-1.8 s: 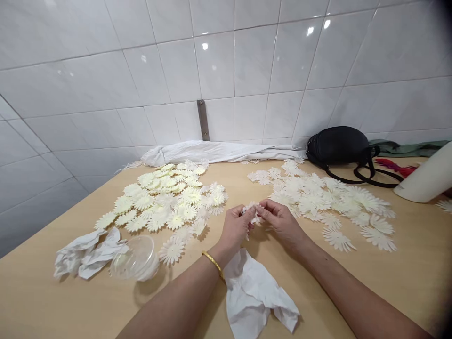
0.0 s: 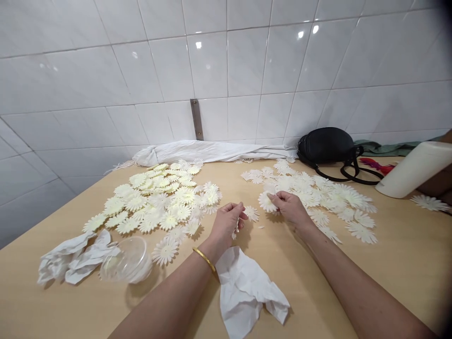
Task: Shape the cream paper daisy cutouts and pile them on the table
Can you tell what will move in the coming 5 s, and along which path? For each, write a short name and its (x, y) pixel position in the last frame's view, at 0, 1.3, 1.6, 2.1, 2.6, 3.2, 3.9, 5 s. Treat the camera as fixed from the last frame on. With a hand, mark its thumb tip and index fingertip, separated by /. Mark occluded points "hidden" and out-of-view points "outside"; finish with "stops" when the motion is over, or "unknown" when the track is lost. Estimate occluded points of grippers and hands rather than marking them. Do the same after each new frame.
stack of cream paper daisy cutouts: (236, 226) (245, 228) (240, 214) (232, 216) (243, 210) (243, 210) (241, 220) (242, 211)
left hand: (246, 202)/(244, 211) (255, 209)/(251, 218) (245, 207)/(243, 212) (223, 191)/(233, 201) (248, 202)/(243, 206) (247, 205)/(242, 213) (246, 200)/(244, 215) (249, 213)/(248, 210)
right hand: (267, 193)/(277, 204) (251, 204)/(257, 223) (264, 198)/(267, 201) (261, 203)/(259, 202) (247, 208)/(250, 217) (249, 203)/(253, 217) (256, 199)/(257, 200) (262, 194)/(271, 211)

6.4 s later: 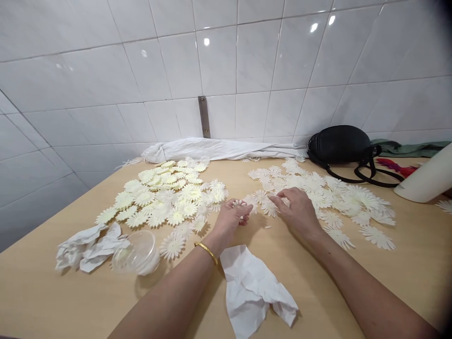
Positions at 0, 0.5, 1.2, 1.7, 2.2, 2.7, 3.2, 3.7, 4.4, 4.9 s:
stack of cream paper daisy cutouts: (241, 207) (248, 209) (254, 216) (247, 211) (258, 212) hidden hidden hidden hidden hidden
stack of cream paper daisy cutouts: hidden hidden hidden hidden hidden hidden hidden (219, 197) (245, 209) (250, 216)
left hand: (253, 207)/(245, 208) (249, 211)/(250, 210) (259, 206)/(250, 215) (251, 199)/(246, 212) (262, 212)/(257, 211) (255, 214)/(258, 219) (264, 219)/(269, 226) (262, 215)/(266, 218) (253, 205)/(249, 210) (254, 200)/(250, 217)
right hand: (271, 195)/(277, 202) (273, 198)/(270, 196) (258, 206)/(256, 212) (278, 196)/(274, 201) (265, 203)/(262, 208) (271, 197)/(274, 190) (249, 183)/(249, 188) (222, 194)/(222, 195) (260, 197)/(257, 200) (257, 208)/(257, 212)

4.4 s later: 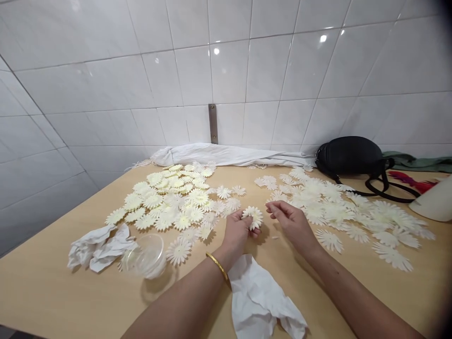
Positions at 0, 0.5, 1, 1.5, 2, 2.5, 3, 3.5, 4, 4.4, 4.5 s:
stack of cream paper daisy cutouts: (252, 218) (258, 226) (263, 226) (258, 226) (262, 229) (262, 227) (259, 225) (262, 224) (257, 223) (261, 223) (261, 225)
left hand: (260, 215)/(256, 219) (263, 210)/(258, 226) (267, 220)/(261, 215) (269, 218)/(262, 225) (263, 207)/(262, 228) (268, 214)/(264, 219) (269, 214)/(256, 225) (262, 208)/(253, 226) (265, 213)/(259, 219) (265, 211)/(257, 225) (260, 207)/(258, 223)
right hand: (268, 207)/(265, 210) (265, 218)/(265, 222) (281, 207)/(280, 216) (278, 207)/(270, 208) (270, 213)/(270, 223) (286, 204)/(284, 203) (271, 211)/(263, 217) (272, 212)/(274, 219) (279, 212)/(281, 214) (264, 219)/(262, 216) (263, 219)/(262, 221)

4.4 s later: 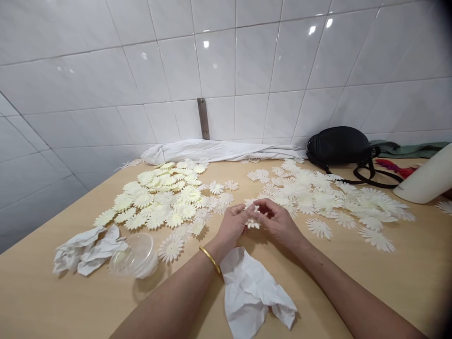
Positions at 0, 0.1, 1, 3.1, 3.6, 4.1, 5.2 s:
left hand: (255, 203)/(249, 218) (250, 200)/(249, 216) (248, 203)/(248, 204) (255, 208)/(249, 209) (259, 209)/(247, 215) (257, 213)/(248, 216) (248, 197)/(248, 219)
right hand: (255, 211)/(253, 208) (254, 212)/(253, 213) (250, 219)/(252, 208) (275, 196)/(285, 208) (256, 211)/(255, 215) (279, 203)/(277, 208) (264, 202)/(272, 214)

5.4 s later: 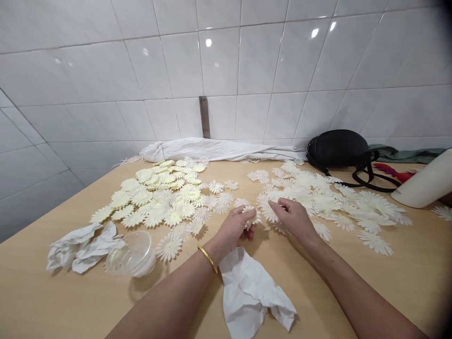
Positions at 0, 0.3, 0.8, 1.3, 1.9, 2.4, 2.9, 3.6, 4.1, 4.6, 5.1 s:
stack of cream paper daisy cutouts: (250, 217) (252, 216) (254, 212) (250, 213) (254, 211) (256, 211) (253, 213) (259, 213) (258, 219) (256, 217) (253, 216)
left hand: (260, 208)/(254, 216) (260, 208)/(250, 222) (248, 198)/(253, 215) (255, 215)/(251, 216) (262, 210)/(257, 214) (264, 212)/(252, 220) (261, 210)/(251, 217) (261, 209)/(259, 210) (259, 207)/(252, 211) (266, 215)/(254, 216) (261, 212)/(250, 213)
right hand: (271, 203)/(282, 214) (267, 201)/(264, 206) (264, 204)/(270, 209) (272, 199)/(279, 201) (260, 206)/(262, 214) (259, 208)/(255, 211) (258, 211)/(261, 214) (262, 204)/(267, 218) (259, 207)/(263, 213) (262, 203)/(268, 218) (263, 203)/(268, 216)

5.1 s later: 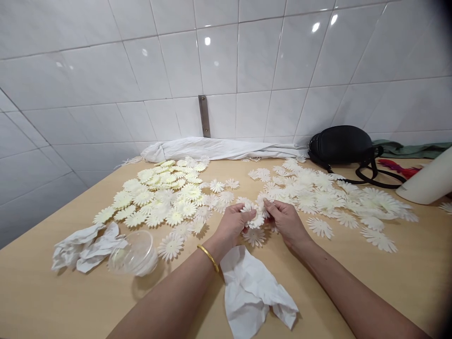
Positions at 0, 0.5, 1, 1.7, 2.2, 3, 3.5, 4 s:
stack of cream paper daisy cutouts: (254, 215) (247, 211) (252, 212) (252, 209) (244, 206) (239, 206) (247, 217) (256, 215)
cream paper daisy cutout: (255, 236) (255, 236) (255, 236) (255, 236) (255, 236) (255, 233) (266, 221) hidden
left hand: (262, 210)/(251, 211) (260, 211)/(250, 212) (261, 204)/(248, 218) (263, 207)/(248, 216) (257, 205)/(244, 215) (243, 202)/(237, 205) (260, 210)/(253, 214) (262, 207)/(251, 219)
right hand: (264, 201)/(269, 215) (271, 201)/(267, 201) (257, 211)/(261, 213) (260, 204)/(267, 215) (268, 199)/(273, 210) (252, 221)/(247, 207) (270, 200)/(262, 194) (261, 204)/(265, 216)

